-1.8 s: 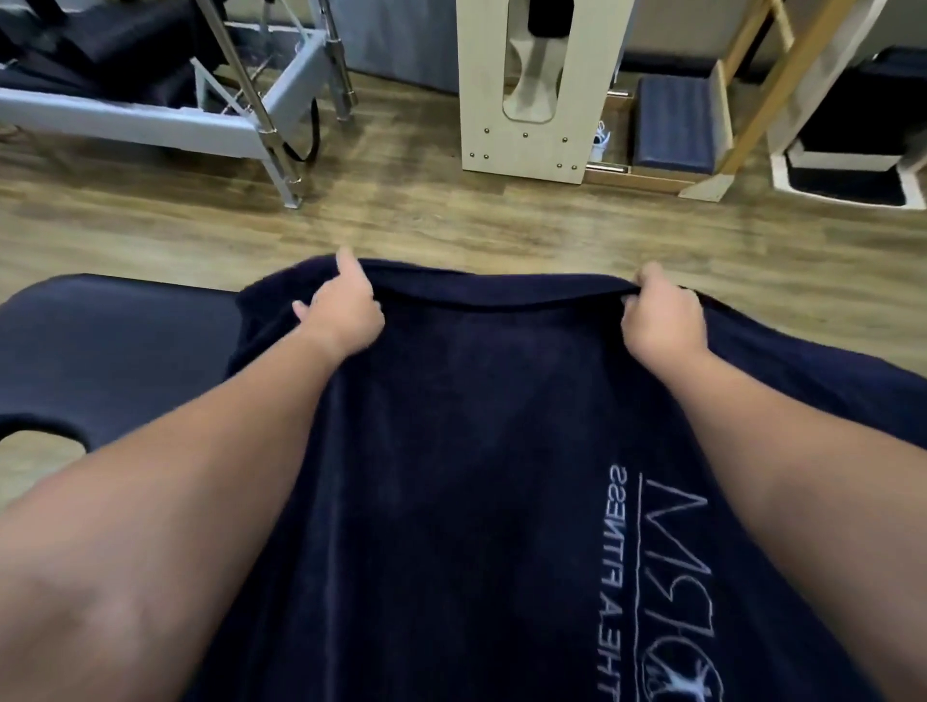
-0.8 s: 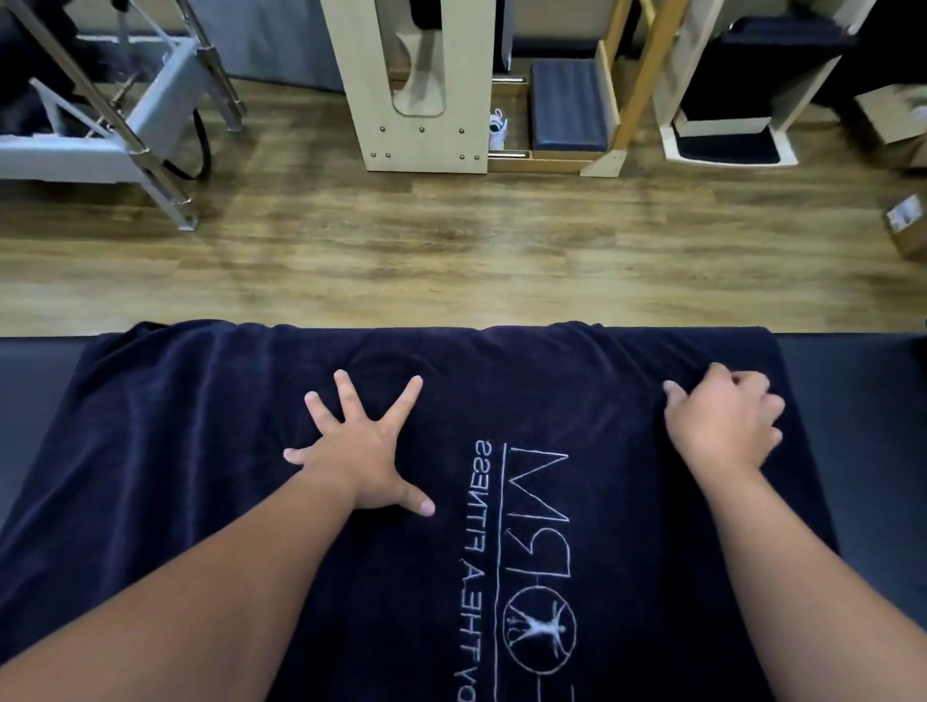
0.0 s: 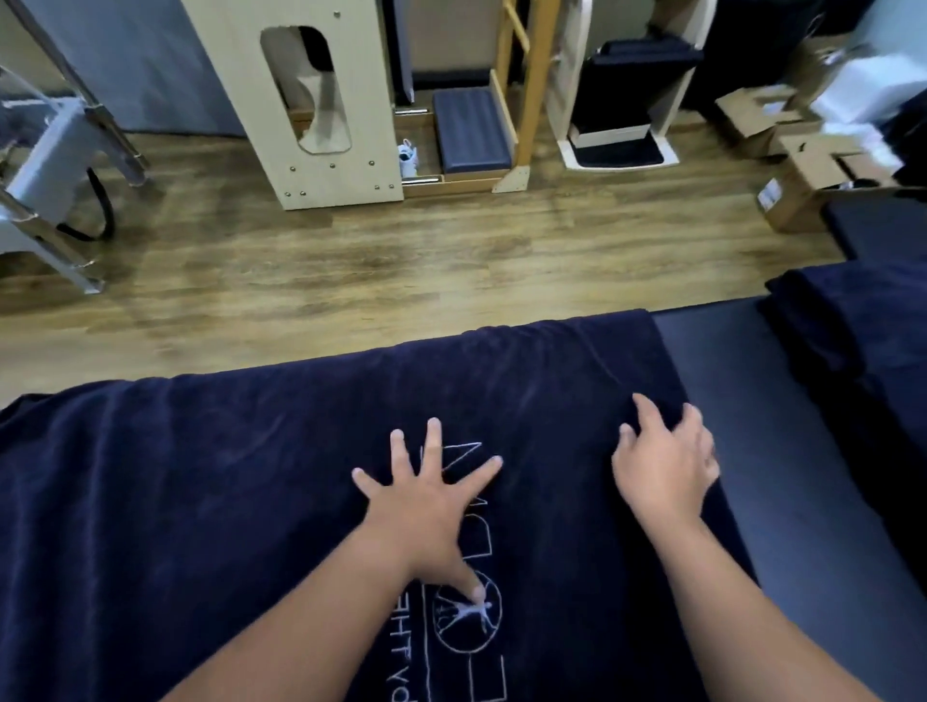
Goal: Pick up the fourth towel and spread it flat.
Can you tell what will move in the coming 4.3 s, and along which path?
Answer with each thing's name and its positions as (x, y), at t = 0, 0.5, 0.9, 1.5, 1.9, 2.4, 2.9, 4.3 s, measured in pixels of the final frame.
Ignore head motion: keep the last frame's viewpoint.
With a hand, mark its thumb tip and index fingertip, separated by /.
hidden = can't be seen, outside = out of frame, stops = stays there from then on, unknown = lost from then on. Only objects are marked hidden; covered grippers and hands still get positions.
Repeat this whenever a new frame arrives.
navy towel with white logo: (333, 572) (365, 548) (366, 543) (401, 588) (406, 608) (352, 684) outside (251, 680)
left hand: (475, 590)/(497, 447) (547, 537)/(537, 395) (544, 537)/(538, 394) (540, 534)/(557, 456) outside/(644, 653) outside outside outside/(24, 610)
right hand: (628, 431)/(641, 402) (678, 392)/(675, 360) (591, 327)/(608, 309) (703, 685)/(738, 632) outside outside outside (103, 699)/(135, 579)

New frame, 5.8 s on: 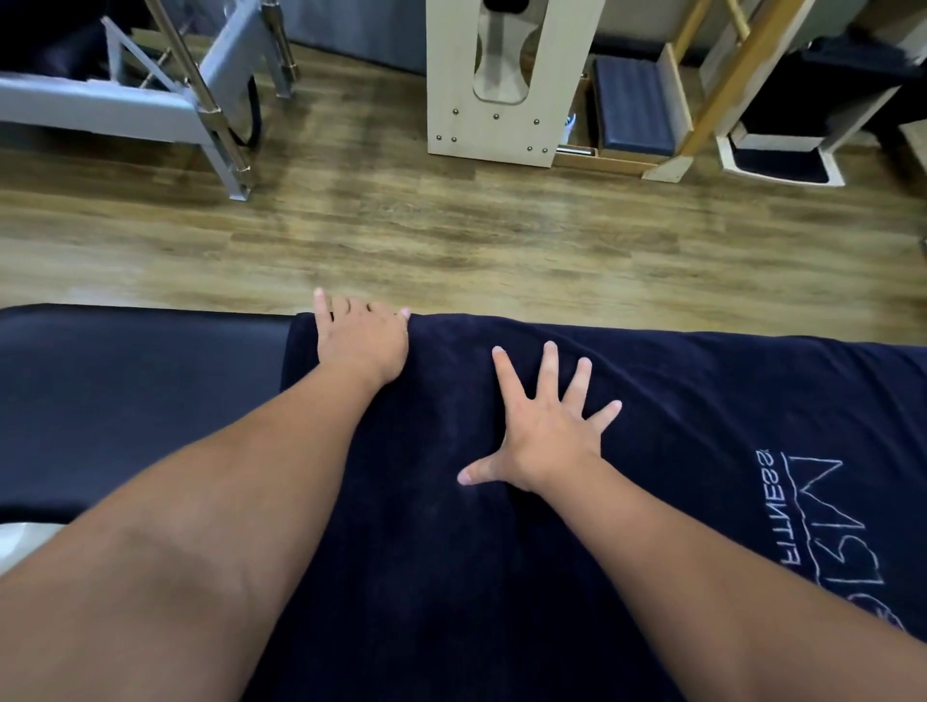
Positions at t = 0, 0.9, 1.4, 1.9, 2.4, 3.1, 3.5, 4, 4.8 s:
navy towel with white logo: (623, 572) (781, 684) outside outside outside (710, 500) (719, 503) (718, 533) outside
left hand: (395, 312)/(368, 318) outside outside outside outside (630, 529)/(614, 502) (568, 641)/(587, 617) outside/(586, 681) outside
right hand: (458, 480)/(503, 345) outside/(818, 701) outside outside outside (917, 515)/(883, 476) (905, 672)/(861, 582) outside/(888, 617) outside

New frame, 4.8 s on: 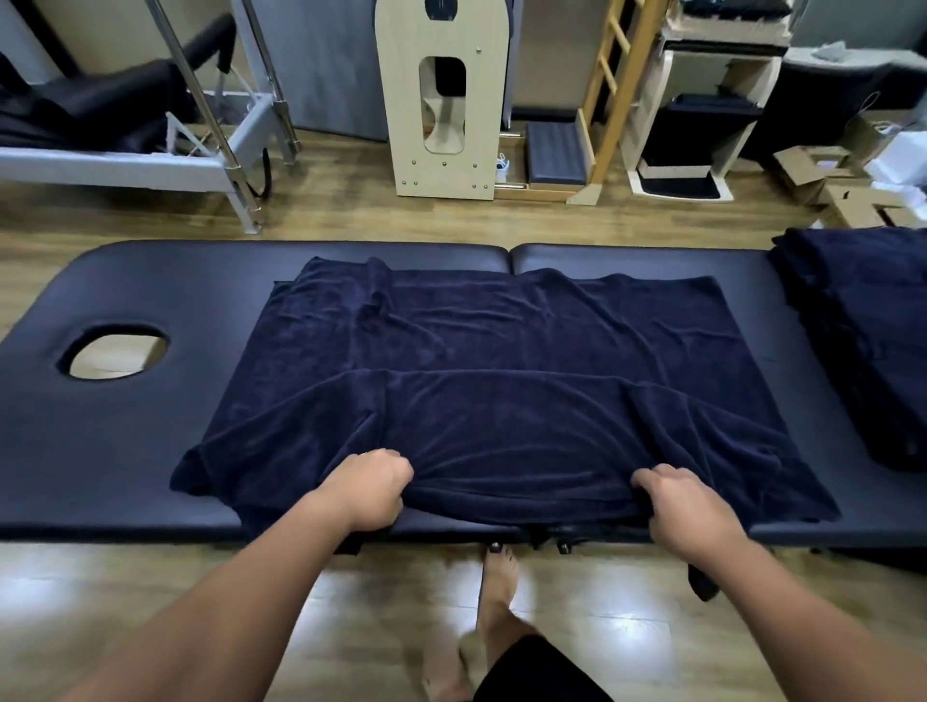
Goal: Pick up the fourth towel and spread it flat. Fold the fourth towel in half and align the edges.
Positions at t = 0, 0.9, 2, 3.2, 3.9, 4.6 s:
navy towel with white logo: (500, 398) (508, 390) (494, 363) (534, 365) (555, 356) (508, 376)
left hand: (392, 490)/(396, 491) (384, 310)/(395, 306) (598, 392)/(602, 310) (599, 392)/(609, 306) (629, 406)/(663, 350) (564, 468)/(573, 422)
right hand: (667, 506)/(634, 480) (683, 338)/(674, 330) (651, 358)/(654, 347) (676, 316)/(691, 292) (726, 494)/(738, 463) (657, 489)/(666, 439)

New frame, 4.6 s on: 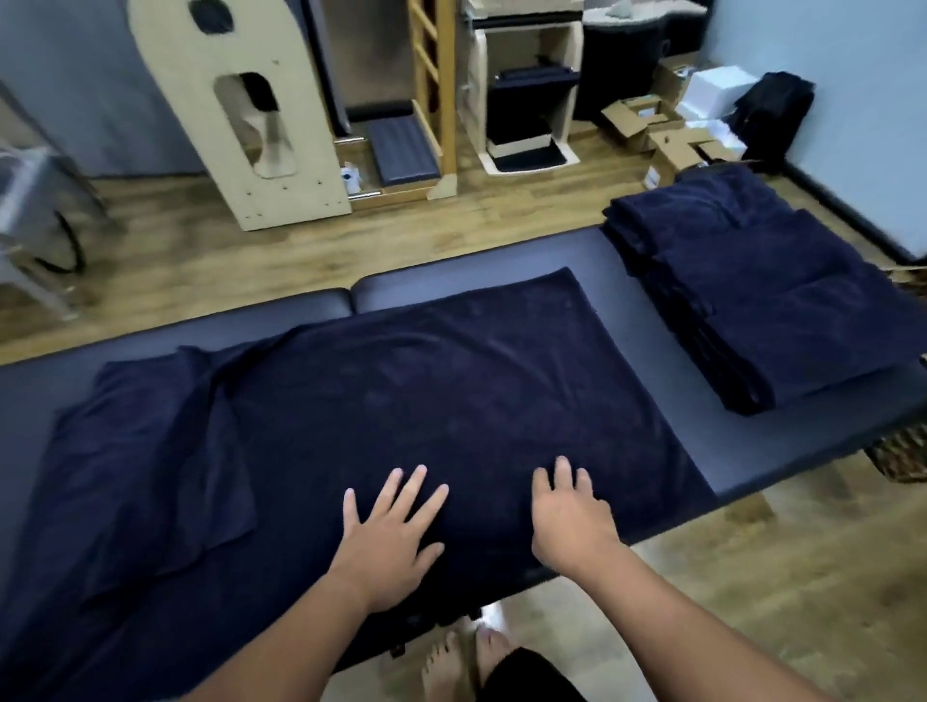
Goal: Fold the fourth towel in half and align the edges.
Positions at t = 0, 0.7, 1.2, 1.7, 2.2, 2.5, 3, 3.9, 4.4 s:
navy towel with white logo: (362, 449) (370, 435) (281, 458) (209, 483) (201, 488) (203, 488) (222, 489) (452, 453) (515, 422)
left hand: (442, 539)/(442, 481) (152, 643)/(99, 628) (40, 643)/(19, 636) outside outside outside outside/(10, 613) (418, 556)/(406, 481) (633, 476)/(577, 412)
right hand: (543, 523)/(542, 462) (303, 545)/(266, 509) (192, 489)/(150, 487) (27, 399)/(61, 383) (39, 469)/outside (44, 456)/(20, 467) (76, 410)/(76, 421) (393, 312)/(380, 325) (536, 284)/(512, 296)

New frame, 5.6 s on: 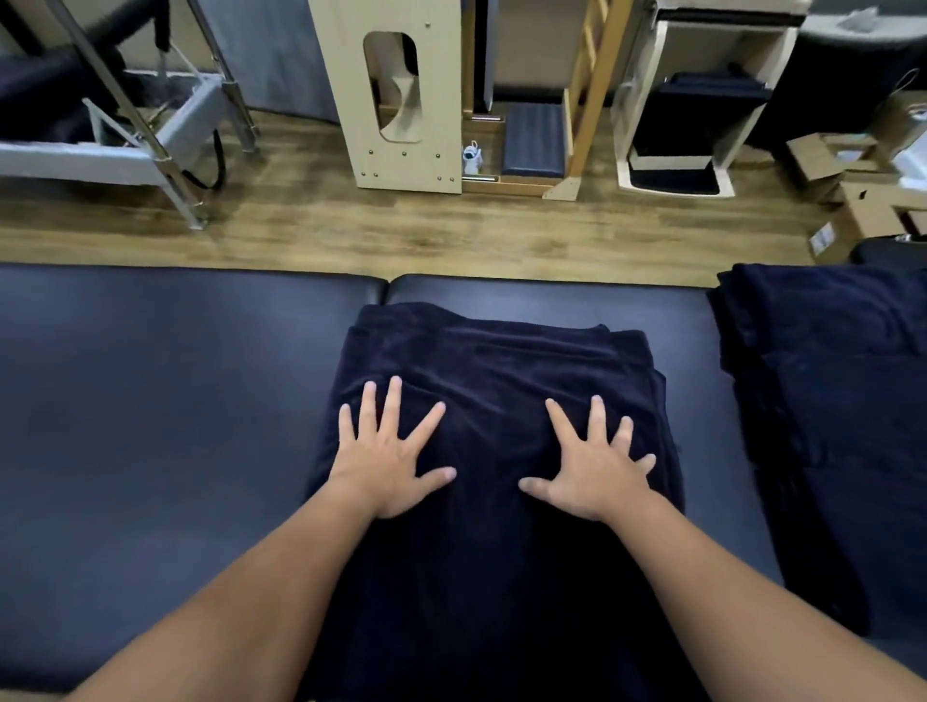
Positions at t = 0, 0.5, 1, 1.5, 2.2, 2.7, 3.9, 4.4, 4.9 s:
navy towel with white logo: (492, 492) (482, 464) (484, 464) (487, 497) (502, 522) (496, 440) (497, 382) (514, 473) (521, 663)
left hand: (454, 467)/(436, 399) (460, 409)/(438, 322) (457, 402)/(437, 322) (418, 588)/(414, 522) (308, 676)/(325, 639) (315, 401)/(324, 354) (419, 362)/(381, 318) (427, 459)/(391, 399) (433, 596)/(421, 500)
right hand: (523, 490)/(553, 400) (510, 491)/(546, 378) (495, 413)/(537, 350) (523, 680)/(561, 555) outside/(626, 640) (689, 425)/(676, 406) (556, 370)/(620, 326) (596, 464)/(643, 406) (636, 698)/(719, 642)

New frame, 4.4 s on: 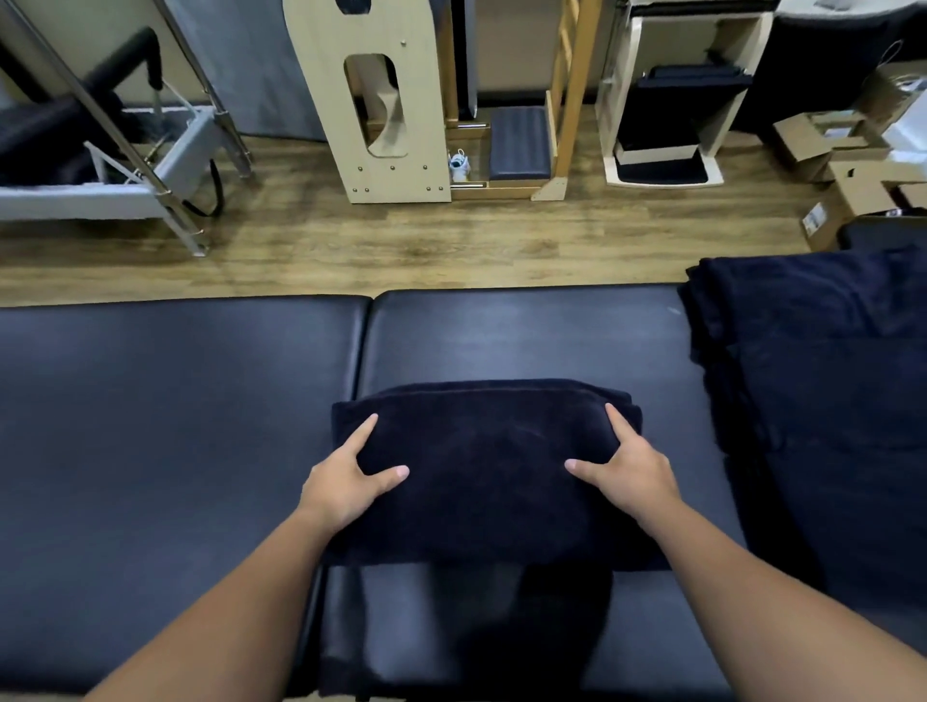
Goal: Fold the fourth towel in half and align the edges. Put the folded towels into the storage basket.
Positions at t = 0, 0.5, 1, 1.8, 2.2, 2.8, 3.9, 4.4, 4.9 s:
navy towel with white logo: (490, 475) (496, 658) outside outside outside outside outside outside outside
left hand: (406, 467)/(372, 412) (414, 593)/(401, 505) outside/(538, 662) outside outside outside outside outside outside
right hand: (567, 461)/(611, 403) (605, 678)/(683, 623) outside outside outside outside outside outside outside

